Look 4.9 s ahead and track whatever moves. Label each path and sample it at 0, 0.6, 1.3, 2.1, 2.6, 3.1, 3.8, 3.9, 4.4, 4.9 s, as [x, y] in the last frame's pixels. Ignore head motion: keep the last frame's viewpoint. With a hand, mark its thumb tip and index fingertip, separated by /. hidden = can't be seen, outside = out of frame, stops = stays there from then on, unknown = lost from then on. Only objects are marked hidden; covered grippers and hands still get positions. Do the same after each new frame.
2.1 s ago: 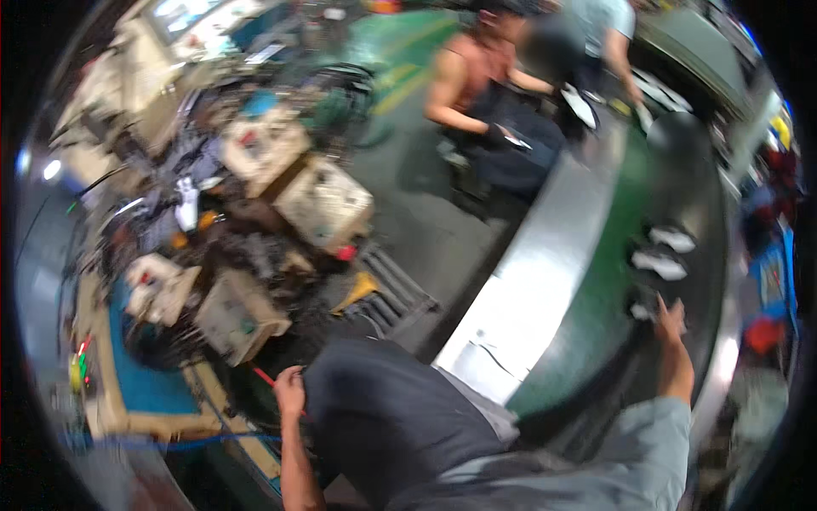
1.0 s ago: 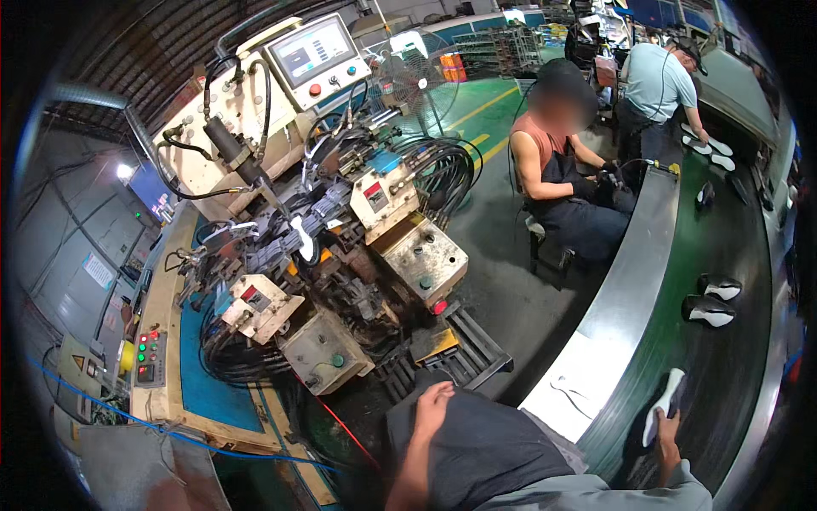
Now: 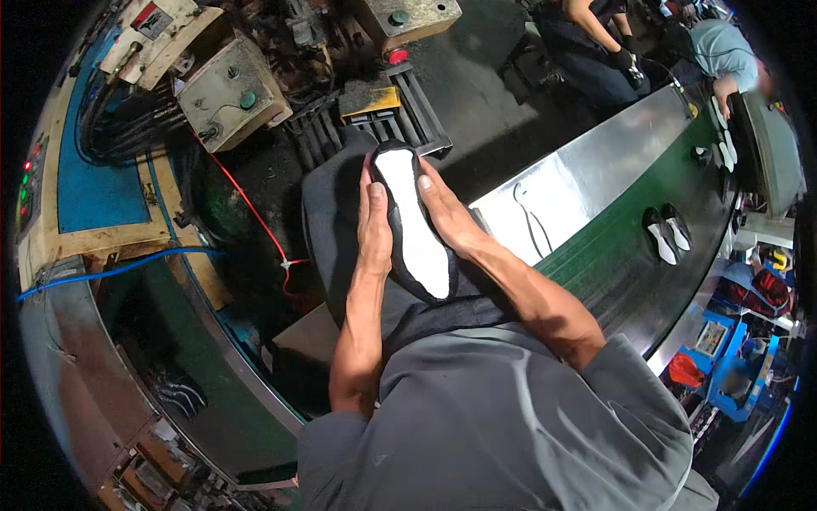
black shoe with white insole: outside outside outside outside outside outside [213, 72] [209, 86] [250, 153] [265, 84]
black shoe with white insole: [412, 222] [404, 227] [352, 234] [329, 211] [326, 213] [344, 188] outside outside outside outside
left hand: [373, 179]/[372, 156] [392, 199]/[360, 166] [367, 295]/[295, 198] [289, 208]/[273, 173] [278, 199]/[276, 193] [296, 168]/[302, 169] [205, 97]/[211, 78] [201, 118]/[212, 99] [251, 182]/[257, 164] [279, 135]/[265, 121]
right hand: [421, 178]/[414, 155] [395, 189]/[400, 161] [393, 256]/[401, 179] [362, 233]/[364, 168] [390, 256]/[336, 247] [400, 237]/[353, 214] [296, 6]/outside [295, 8]/outside [281, 10]/outside outside

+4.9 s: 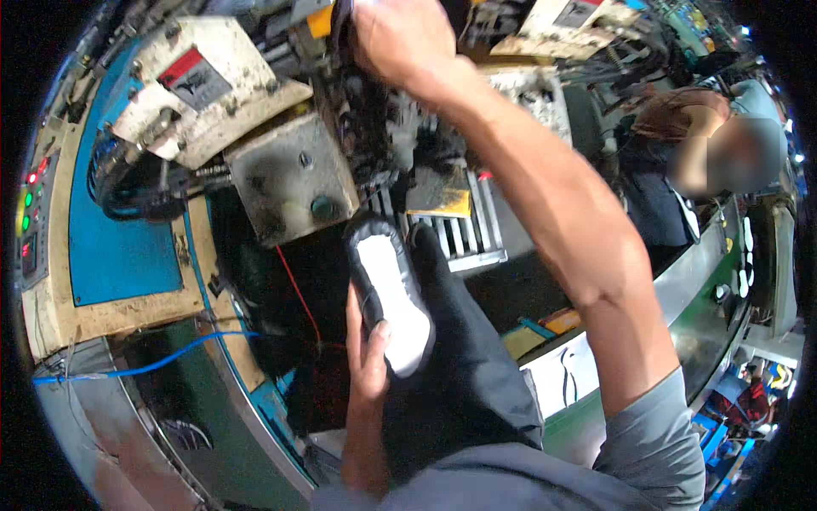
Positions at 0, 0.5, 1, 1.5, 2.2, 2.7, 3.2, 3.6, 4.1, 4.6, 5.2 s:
black shoe with white insole: [389, 294] [400, 288] [365, 376] [247, 446] hidden hidden hidden hidden hidden [223, 470] [223, 470]
black shoe with white insole: [364, 19] [381, 6] outside stops
black shoe with white insole: [660, 395] [660, 395] [660, 395] [660, 395] [660, 395] [660, 395] [659, 398] [631, 428] [552, 424] [479, 423] [472, 457]
left hand: [384, 324]/[358, 279] [407, 318]/[358, 275] [366, 393]/[340, 355] [274, 457]/[251, 451] [275, 386]/[269, 377] [415, 318]/[429, 306] [394, 315]/[400, 306] [463, 323]/[471, 313] [543, 380]/[531, 323] [446, 383]/[445, 341] outside/[441, 424]
right hand: [364, 12]/outside [357, 17]/outside [354, 318]/[350, 293] [492, 297]/[487, 287] [539, 317]/[540, 305] [616, 425]/[619, 428] [643, 396]/[658, 379] [615, 413]/[633, 418] [527, 408]/[556, 362] [489, 378]/[478, 341] [467, 442]/[514, 394]

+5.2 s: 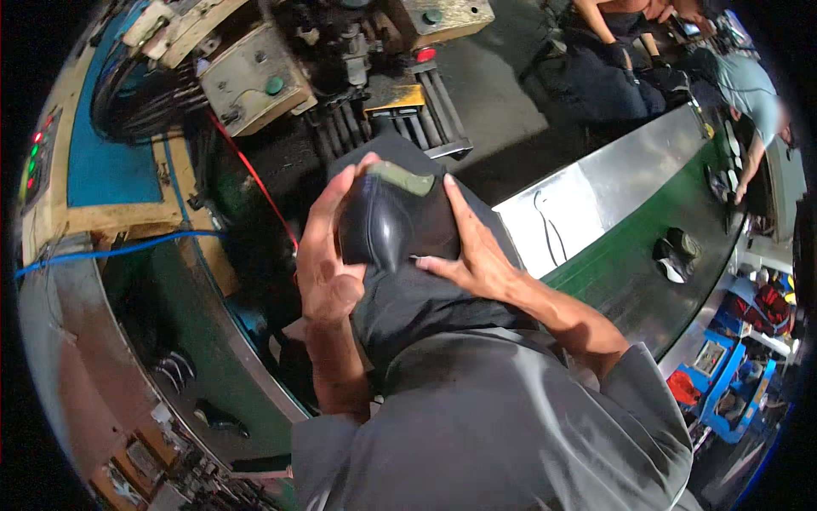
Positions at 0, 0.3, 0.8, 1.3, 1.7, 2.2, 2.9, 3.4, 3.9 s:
black shoe with white insole: outside outside outside outside outside outside [248, 147] [298, 106] [320, 78]
black shoe with white insole: [396, 215] [397, 237] [357, 209] [340, 216] [354, 201] outside outside outside hidden
left hand: [362, 281]/[347, 164] [411, 264]/[382, 200] [328, 215]/[294, 166] [296, 203]/[294, 196] [307, 191]/[307, 187] outside [269, 184]/[259, 158] [283, 142]/[319, 131] [317, 117]/[305, 106]
right hand: [424, 267]/[451, 175] [420, 251]/[434, 187] [397, 246]/[378, 162] [401, 263]/[354, 255] [406, 255]/[364, 241] [447, 75]/[416, 20] [317, 8]/outside outside outside

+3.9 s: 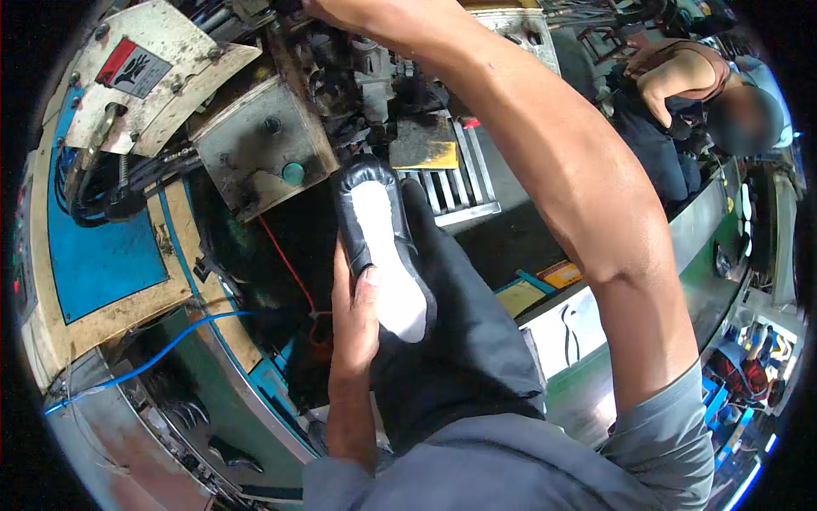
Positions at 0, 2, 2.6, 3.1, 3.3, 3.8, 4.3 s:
black shoe with white insole: [386, 253] [251, 472] stops
left hand: [370, 269]/[348, 230] [308, 321]/[305, 304] [396, 273]/[393, 254] [395, 276]/[392, 255] [395, 277]/[393, 255] [399, 116]/[376, 110] [348, 151]/[331, 135]
right hand: outside [437, 269]/[440, 235] [425, 270]/[426, 236] [423, 272]/[422, 238] [421, 274]/[422, 240] [420, 118]/[449, 67] [386, 128]/[394, 99]

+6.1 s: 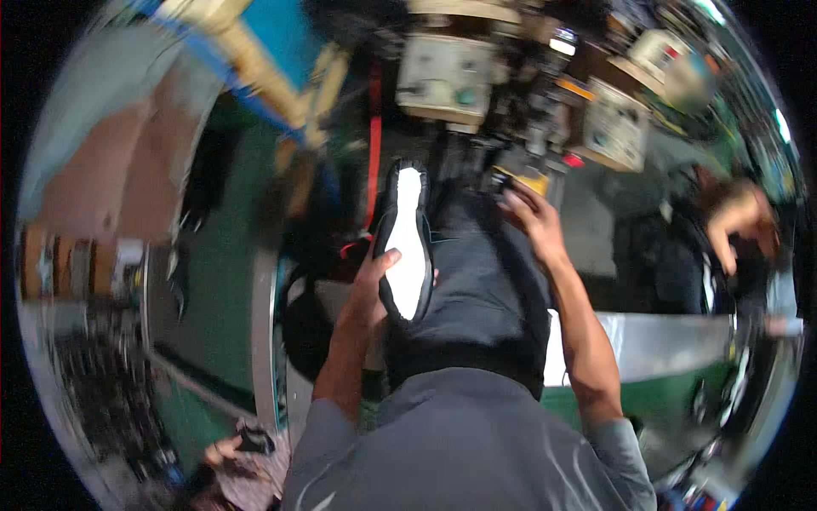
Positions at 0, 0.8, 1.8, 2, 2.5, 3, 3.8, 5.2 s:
black shoe with white insole: [405, 243] [222, 423] [222, 423] [222, 423] hidden hidden hidden hidden
black shoe with white insole: [625, 438] [625, 438] [625, 438] [625, 438] [625, 438] [625, 438] [587, 439] [521, 258]
left hand: [395, 254]/[410, 238] [255, 302]/[251, 297] [508, 266]/[501, 268] [507, 266]/[500, 267] [472, 263]/[474, 268] [459, 243]/[461, 250] [498, 253]/[504, 260] [503, 287]/[512, 241]
right hand: [515, 198]/[513, 186] [510, 220]/[509, 226] [399, 412]/[417, 395] [444, 288]/[446, 277] [569, 468]/[568, 473] [553, 440]/[550, 444] [568, 441]/[585, 457] [492, 287]/[529, 236]

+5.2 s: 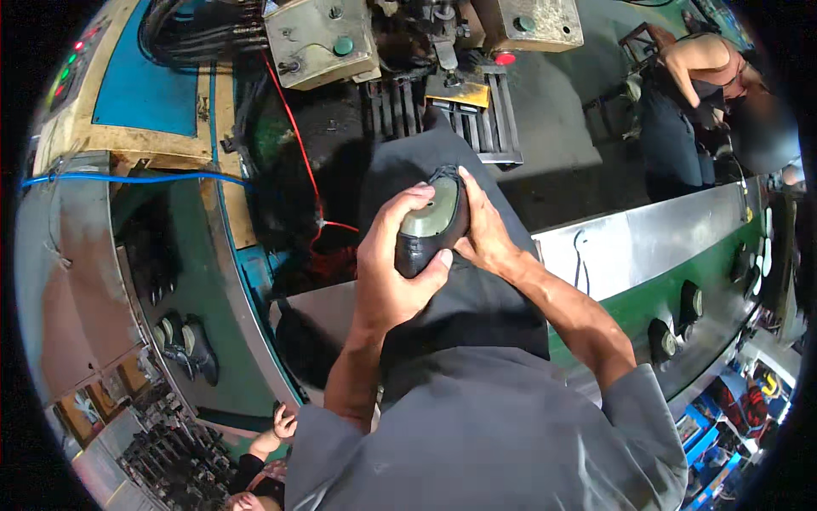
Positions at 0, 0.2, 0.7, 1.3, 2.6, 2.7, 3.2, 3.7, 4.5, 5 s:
black shoe with white insole: [431, 224] [423, 224] [357, 223] [350, 228] outside outside outside outside outside outside
left hand: [440, 253]/[423, 197] [435, 251]/[421, 203] [346, 182]/[337, 160] [355, 188]/[335, 168] [399, 188]/[388, 169] [404, 187]/[394, 167] [395, 186]/[389, 166] [405, 182]/[404, 161] [393, 192]/[395, 173] [392, 198]/[396, 177]
right hand: [448, 239]/[460, 170] [442, 235]/[457, 168] [419, 273]/[387, 222] [408, 278]/[387, 240] [484, 90]/[439, 25] [490, 50]/outside outside outside outside outside

